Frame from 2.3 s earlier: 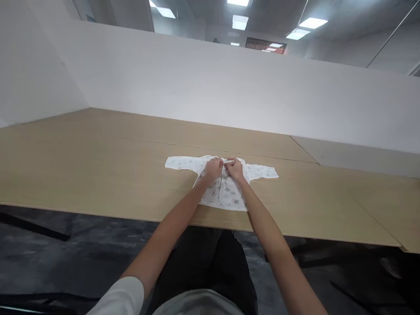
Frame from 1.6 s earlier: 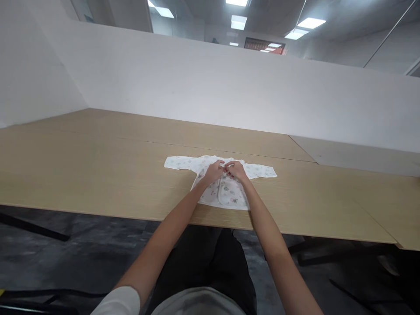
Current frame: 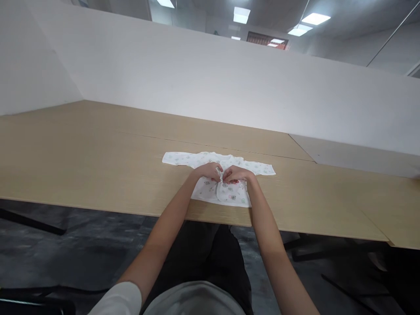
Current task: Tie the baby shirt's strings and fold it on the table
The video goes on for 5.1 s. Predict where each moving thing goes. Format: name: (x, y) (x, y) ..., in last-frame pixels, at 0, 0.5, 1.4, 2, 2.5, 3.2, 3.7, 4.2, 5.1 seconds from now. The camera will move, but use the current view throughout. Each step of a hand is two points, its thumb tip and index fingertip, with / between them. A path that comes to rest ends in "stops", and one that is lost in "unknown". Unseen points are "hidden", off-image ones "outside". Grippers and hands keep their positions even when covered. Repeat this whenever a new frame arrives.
left hand: (219, 182)/(222, 173) (218, 182)/(216, 173) (214, 163)/(219, 161) (220, 164)/(221, 164) (219, 162)/(221, 162) (220, 161)/(222, 162) (218, 161)/(222, 159) (220, 159)/(223, 160) (218, 158)/(220, 158)
right hand: (224, 183)/(223, 183) (223, 183)/(222, 183) (225, 160)/(225, 162) (225, 162)/(222, 160) (227, 163)/(223, 160) (226, 163)/(224, 159) (225, 161)/(223, 157) (222, 162)/(222, 158) (225, 161)/(227, 159)

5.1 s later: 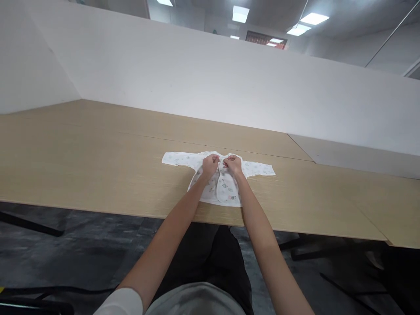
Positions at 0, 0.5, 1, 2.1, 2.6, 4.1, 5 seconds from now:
left hand: (218, 159)/(220, 158) (219, 161)/(220, 162) (218, 169)/(223, 172) (221, 168)/(222, 165) (213, 174)/(218, 178) (220, 180)/(221, 174) (217, 186)/(218, 176)

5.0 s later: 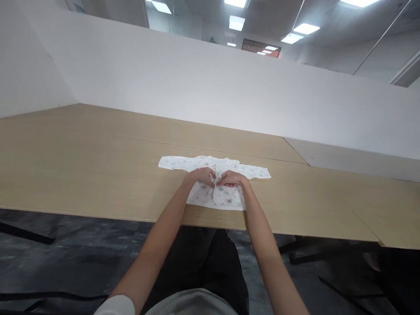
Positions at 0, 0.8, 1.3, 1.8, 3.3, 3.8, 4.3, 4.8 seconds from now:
white patterned baby shirt: (215, 181) (214, 150) (213, 179) (213, 179) (212, 179) (212, 179) (218, 187) (208, 176)
left hand: (213, 189)/(215, 179) (172, 128)/(168, 128) unknown
right hand: (216, 181)/(220, 183) (273, 149)/(270, 149) (280, 191)/(275, 189) (259, 179)/(258, 172) unknown

